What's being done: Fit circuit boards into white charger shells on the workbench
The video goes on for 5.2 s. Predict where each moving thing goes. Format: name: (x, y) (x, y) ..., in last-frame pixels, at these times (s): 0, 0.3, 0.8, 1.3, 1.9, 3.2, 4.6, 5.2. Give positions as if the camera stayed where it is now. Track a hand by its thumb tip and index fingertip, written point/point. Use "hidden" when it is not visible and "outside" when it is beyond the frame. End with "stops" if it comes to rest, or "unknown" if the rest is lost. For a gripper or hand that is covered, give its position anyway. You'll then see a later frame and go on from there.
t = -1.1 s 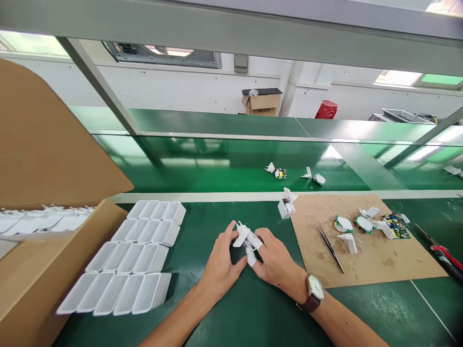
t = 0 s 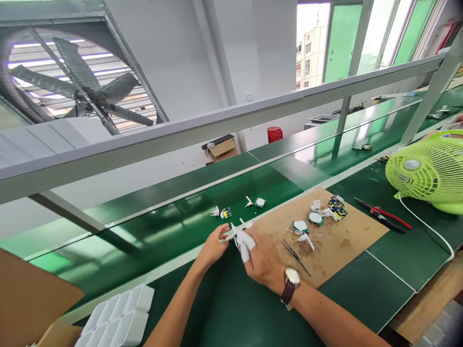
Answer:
circuit board with white plug cap: (225, 213) (226, 215) (279, 210) (287, 220) stops
circuit board with white plug cap: (260, 202) (260, 202) (260, 202) (249, 208) (214, 272) (206, 279) (182, 288) (187, 286)
white charger shell: outside outside outside outside outside (216, 285) (209, 296) (210, 296)
left hand: (230, 240)/(228, 224) (226, 221)/(225, 209) (281, 214)/(278, 201) (245, 216)/(245, 208) (216, 287)/(222, 264) (213, 309)/(199, 272) (202, 304)/(196, 277) (204, 304)/(198, 278)
right hand: (243, 252)/(235, 238) (215, 320)/(215, 310) unknown

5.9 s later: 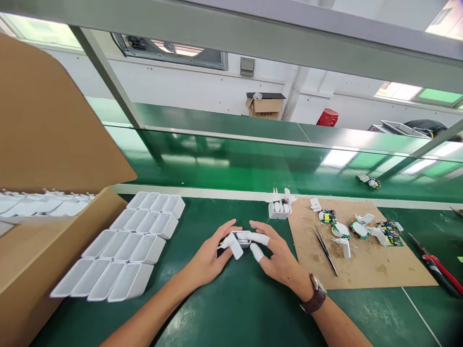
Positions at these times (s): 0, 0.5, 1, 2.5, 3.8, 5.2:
white charger shell: (242, 241) (242, 240) (245, 236) (249, 244) (261, 212) (268, 208)
left hand: (234, 246)/(236, 221) (232, 244)/(225, 213) (244, 261)/(234, 223) (244, 254)/(237, 232) (265, 220)/(254, 199) (224, 227)/(216, 236)
right hand: (256, 245)/(246, 234) (250, 250)/(238, 237) (254, 250)/(241, 239) (251, 238)/(238, 239) (288, 222)/(283, 220) (262, 245)/(252, 241)

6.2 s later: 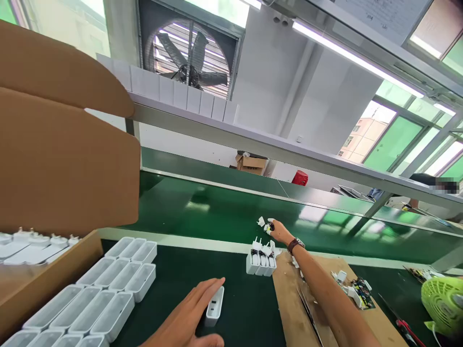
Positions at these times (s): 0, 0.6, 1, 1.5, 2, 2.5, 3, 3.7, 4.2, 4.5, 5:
white charger shell: (215, 305) (206, 295) (209, 300) (209, 297) (211, 295) (208, 304) (213, 295) (215, 298) stops
circuit board with white plug cap: (268, 227) (240, 297) (234, 319) (231, 309) (233, 297) (238, 287) (233, 292) stops
left hand: (216, 339)/(223, 281) (208, 306)/(215, 268) (210, 314)/(217, 272) (210, 313)/(216, 270) (208, 310)/(214, 268) (211, 321)/(213, 282) (210, 304)/(221, 276) (210, 304)/(223, 278) (210, 305)/(223, 280) (212, 306)/(224, 281) (215, 307)/(224, 281)
right hand: (266, 227)/(266, 220) (246, 313)/(237, 283) (253, 330)/(229, 297) (245, 321)/(231, 291) (244, 311)/(236, 279) (245, 303)/(243, 270) (241, 316)/(240, 285) stops

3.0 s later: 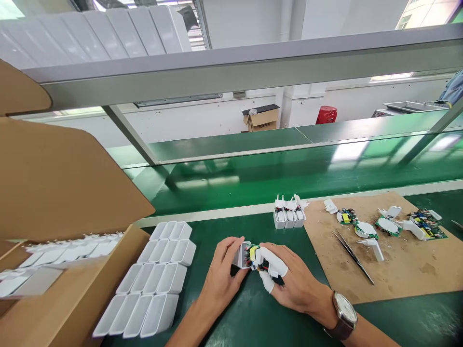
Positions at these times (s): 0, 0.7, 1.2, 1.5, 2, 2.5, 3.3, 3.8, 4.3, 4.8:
white charger shell: (242, 254) (245, 257) (245, 257) (246, 258) (247, 257) (247, 259) (258, 258) (253, 261) (257, 259) (256, 255)
left hand: (243, 261)/(245, 239) (243, 261)/(247, 241) (244, 261)/(248, 242) (245, 262)/(249, 243) (248, 263)/(249, 243) (249, 262)/(250, 244) (251, 267)/(255, 249) (245, 257)/(252, 242) (251, 269)/(234, 234) (255, 270)/(234, 233)
right hand: (272, 270)/(260, 248) (273, 270)/(261, 247) (273, 270)/(259, 249) (271, 271)/(259, 249) (270, 269)/(259, 246) (269, 270)/(258, 246) (273, 255)/(264, 244) (265, 270)/(253, 258) (267, 268)/(252, 259) (268, 268)/(255, 261)

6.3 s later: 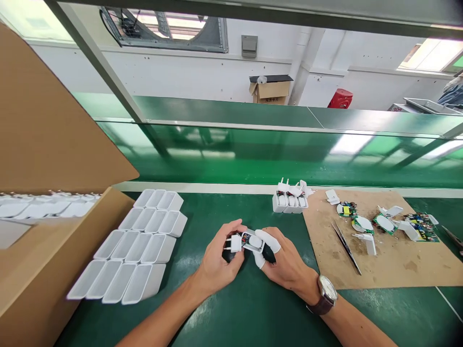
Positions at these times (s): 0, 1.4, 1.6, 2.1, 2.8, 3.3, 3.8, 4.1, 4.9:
white charger with loose plug cap: (291, 202) (291, 202) (291, 202) (291, 202) (290, 204) (281, 186) (268, 161) (262, 161) (179, 159)
white charger with loose plug cap: (302, 202) (302, 202) (302, 202) (302, 202) (302, 206) (291, 186) (276, 161) (269, 162) (189, 159)
white charger shell: (280, 202) (280, 202) (280, 202) (280, 202) (279, 203) (271, 186) (260, 161) (254, 160) (171, 158)
white charger shell: (252, 242) (251, 249) (251, 248) (248, 235) (265, 200) (261, 187) (252, 161) (247, 160) (161, 158)
left hand: (239, 247)/(241, 222) (260, 272)/(241, 231) (260, 270)/(240, 230) (247, 247)/(246, 224) (277, 211)/(264, 192) (271, 197)/(260, 181) (259, 167)/(250, 155) (253, 168)/(242, 152) (176, 219)/(161, 192)
right hand: (262, 251)/(252, 233) (258, 245)/(248, 248) (257, 245)/(248, 249) (255, 253)/(249, 239) (304, 214)/(307, 206) (295, 198)/(295, 185) (277, 172)/(277, 159) (272, 176)/(272, 162) (280, 198)/(277, 183)

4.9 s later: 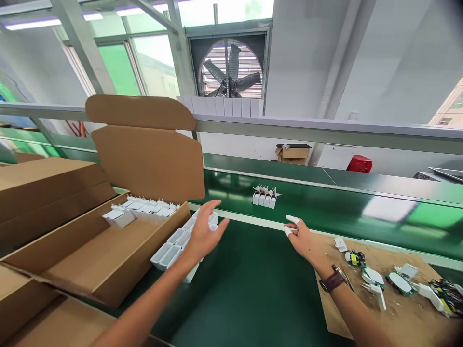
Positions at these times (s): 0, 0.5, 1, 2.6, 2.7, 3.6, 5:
circuit board with white plug cap: (355, 258) (355, 258) (355, 258) hidden (270, 249) (273, 250) (265, 256)
white charger shell: (190, 271) (190, 270) (256, 257) (256, 249) (255, 249) (254, 248) (254, 255)
left hand: (225, 218)/(220, 204) (192, 279)/(187, 284) (255, 265)/(253, 267) (258, 270)/(256, 232) (256, 267)/(255, 233) (253, 259)/(252, 231) (253, 259)/(259, 243)
right hand: (287, 230)/(286, 218) (290, 236)/(289, 223) (345, 226)/(345, 214) unknown

